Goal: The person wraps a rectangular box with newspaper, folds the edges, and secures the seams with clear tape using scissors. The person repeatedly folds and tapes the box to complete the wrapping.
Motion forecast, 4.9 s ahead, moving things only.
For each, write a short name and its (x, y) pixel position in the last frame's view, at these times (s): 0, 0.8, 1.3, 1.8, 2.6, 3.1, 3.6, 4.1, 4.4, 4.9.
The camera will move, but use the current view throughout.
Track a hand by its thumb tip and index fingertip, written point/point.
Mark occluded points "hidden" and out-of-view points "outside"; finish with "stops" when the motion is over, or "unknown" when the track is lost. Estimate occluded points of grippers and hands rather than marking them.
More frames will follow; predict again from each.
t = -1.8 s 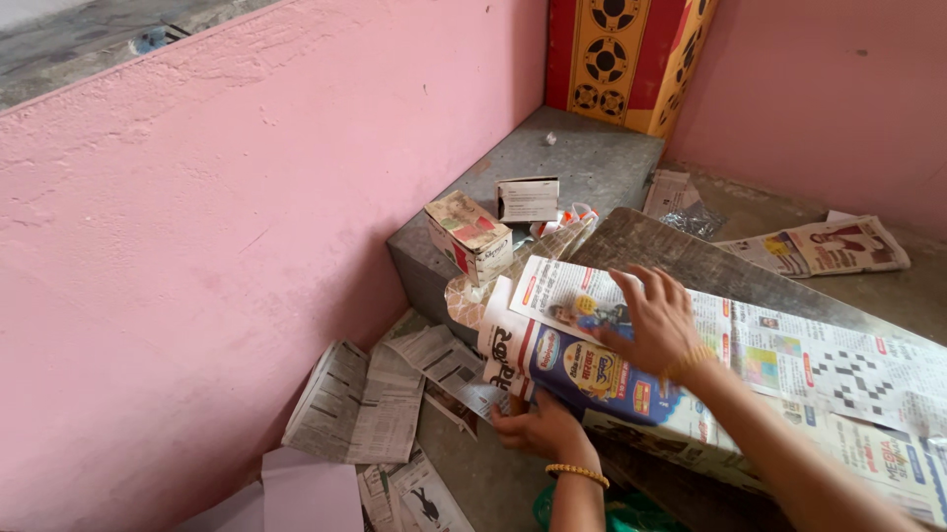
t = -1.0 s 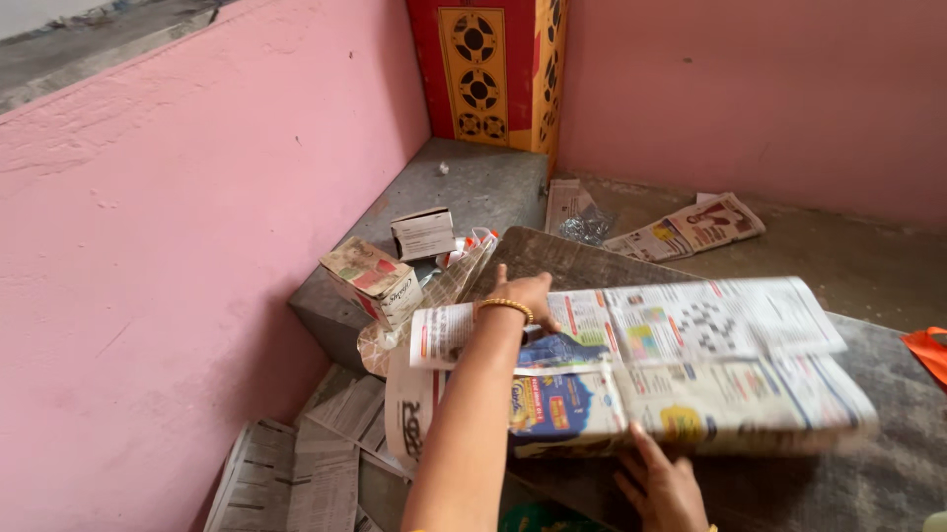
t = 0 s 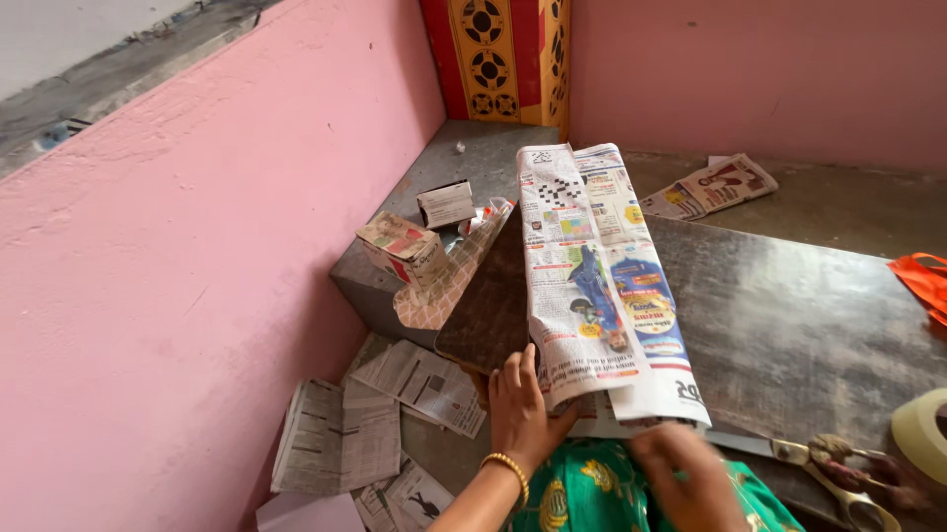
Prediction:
left hand: (574, 408)/(531, 349) (549, 428)/(543, 397) (596, 406)/(595, 388) (596, 368)/(601, 357) (550, 346)/(516, 348) (608, 368)/(613, 345) (630, 373)/(644, 355) (630, 375)/(649, 347) (638, 375)/(648, 359) (639, 378)/(623, 378)
right hand: (641, 448)/(642, 440) (608, 491)/(589, 472) (650, 412)/(652, 375) (626, 375)/(620, 349) (648, 338)/(679, 336) (663, 337)/(694, 344) (672, 414)/(698, 340) (678, 399)/(692, 396) (673, 401)/(696, 402) (687, 404)/(696, 403)

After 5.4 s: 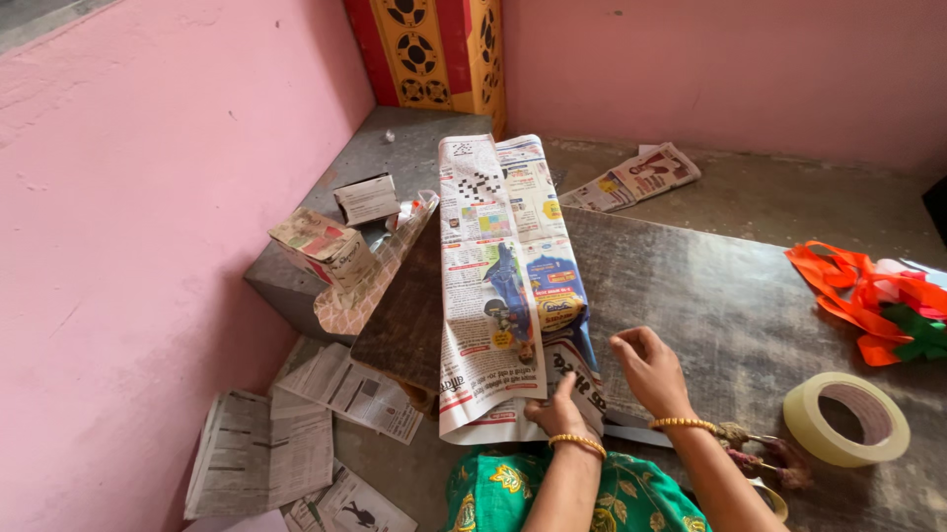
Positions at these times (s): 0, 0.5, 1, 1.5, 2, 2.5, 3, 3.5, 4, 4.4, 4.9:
left hand: (567, 371)/(546, 371) (585, 374)/(539, 369) (575, 402)/(530, 408) (566, 342)/(562, 325) (571, 365)/(568, 352) (579, 372)/(570, 373) (592, 390)/(589, 396) (585, 383)/(582, 390) (559, 390)/(554, 380) (576, 379)/(580, 389) (597, 386)/(585, 374)
right hand: (615, 338)/(619, 339) (620, 338)/(609, 339) (596, 362)/(616, 345) (594, 420)/(620, 408) (591, 406)/(620, 410) (604, 408)/(619, 415) (612, 393)/(626, 394) (618, 390)/(624, 385) (600, 415)/(605, 381) (601, 399)/(608, 387) (620, 367)/(626, 359)

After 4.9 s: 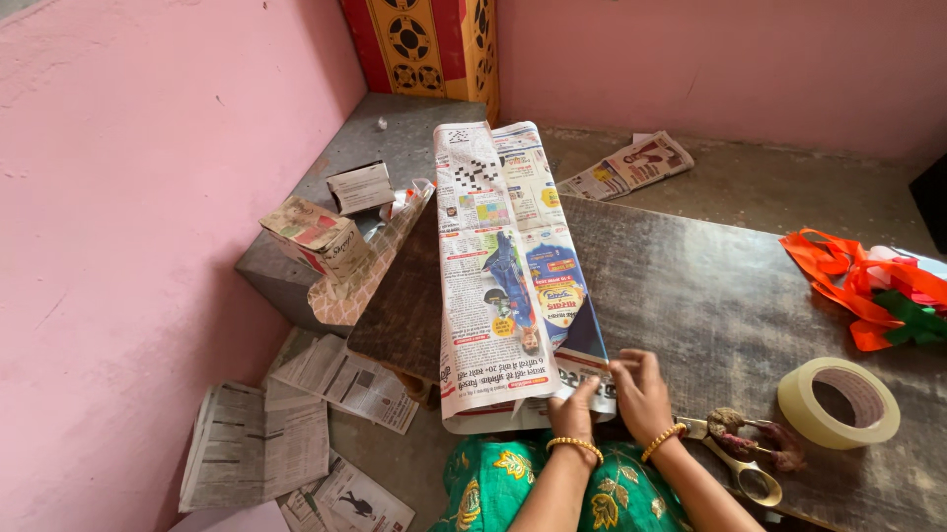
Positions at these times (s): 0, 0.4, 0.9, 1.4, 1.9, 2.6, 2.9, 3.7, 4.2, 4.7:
left hand: (593, 381)/(580, 368) (589, 397)/(583, 396) (582, 347)/(582, 338) (569, 343)/(577, 341) (619, 396)/(608, 403) (497, 341)/(494, 326) (471, 341)/(443, 345) (464, 354)/(444, 357) (482, 343)/(457, 345) (484, 383)/(450, 374)
right hand: (615, 361)/(622, 353) (598, 387)/(613, 384) (594, 392)/(598, 383) (585, 356)/(612, 334) (599, 377)/(611, 365) (518, 344)/(512, 326) (511, 362)/(502, 335) (500, 382)/(483, 345) (504, 391)/(492, 364) (499, 379)/(484, 353)

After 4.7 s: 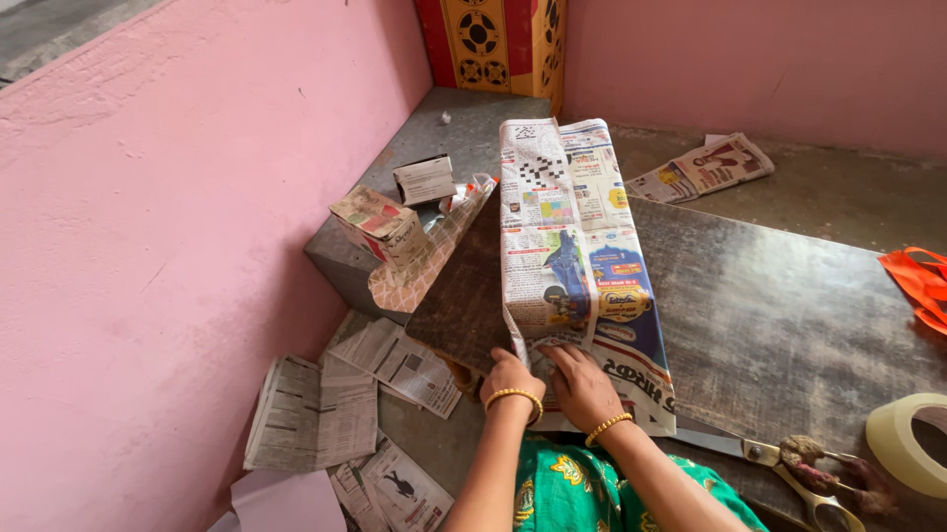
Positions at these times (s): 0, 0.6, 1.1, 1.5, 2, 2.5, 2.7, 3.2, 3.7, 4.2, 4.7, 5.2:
left hand: (539, 378)/(505, 365) (539, 429)/(501, 384) (524, 391)/(527, 369) (519, 418)/(522, 397) (524, 347)/(483, 340) (516, 347)/(503, 345) (524, 352)/(506, 351) (575, 354)/(582, 347) (592, 363)/(626, 339) (606, 373)/(615, 359) (584, 331)/(586, 291) (554, 311)/(523, 291)
right hand: (557, 374)/(543, 347) (549, 373)/(534, 345) (547, 368)/(537, 340) (546, 376)/(532, 348) (552, 380)/(534, 361) (611, 335)/(692, 296) (606, 335)/(687, 293) (640, 352)/(672, 345) (647, 343)/(667, 348) (640, 389)/(658, 381) (644, 369)/(662, 376) (663, 347)/(673, 356)

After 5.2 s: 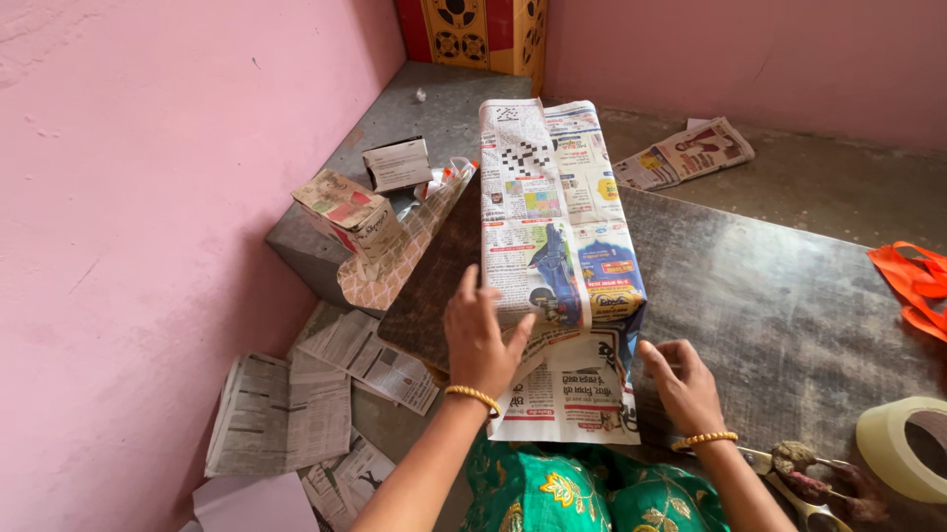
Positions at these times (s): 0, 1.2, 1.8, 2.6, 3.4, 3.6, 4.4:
left hand: (532, 314)/(498, 293) (475, 378)/(479, 358) (501, 329)/(477, 333) (489, 356)/(453, 324) (497, 386)/(476, 357) (508, 390)/(476, 379) (452, 387)/(465, 358)
right hand: (644, 349)/(653, 357) (626, 357)/(602, 346) (612, 342)/(661, 310) (555, 360)/(542, 327) (526, 379)/(501, 339) (547, 368)/(536, 344) (686, 357)/(669, 327)

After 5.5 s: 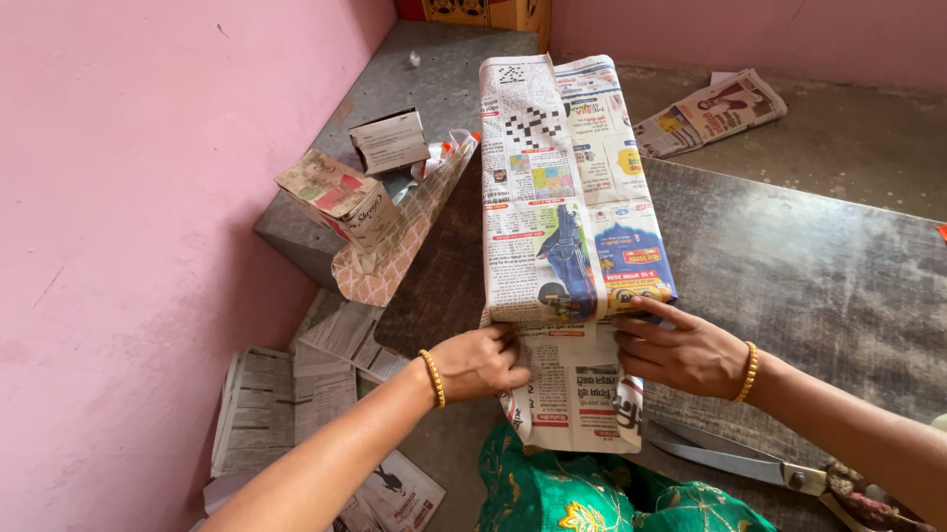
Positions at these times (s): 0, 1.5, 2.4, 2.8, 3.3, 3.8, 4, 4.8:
newspaper-wrapped box: (571, 226) (574, 230) (561, 246) (561, 246) (559, 238) stops
left hand: (506, 374)/(503, 373) (517, 388)/(481, 356) (501, 356)/(451, 377) (477, 365)/(462, 359) (487, 349)/(442, 335) (479, 370)/(456, 351) (492, 403)/(487, 379) (497, 346)/(493, 342)
right hand: (645, 363)/(625, 355) (646, 365)/(679, 312) (616, 363)/(632, 354) (580, 407)/(577, 378) (554, 376)/(548, 340) (525, 371)/(506, 343) (520, 377)/(502, 346) (528, 365)/(515, 351)

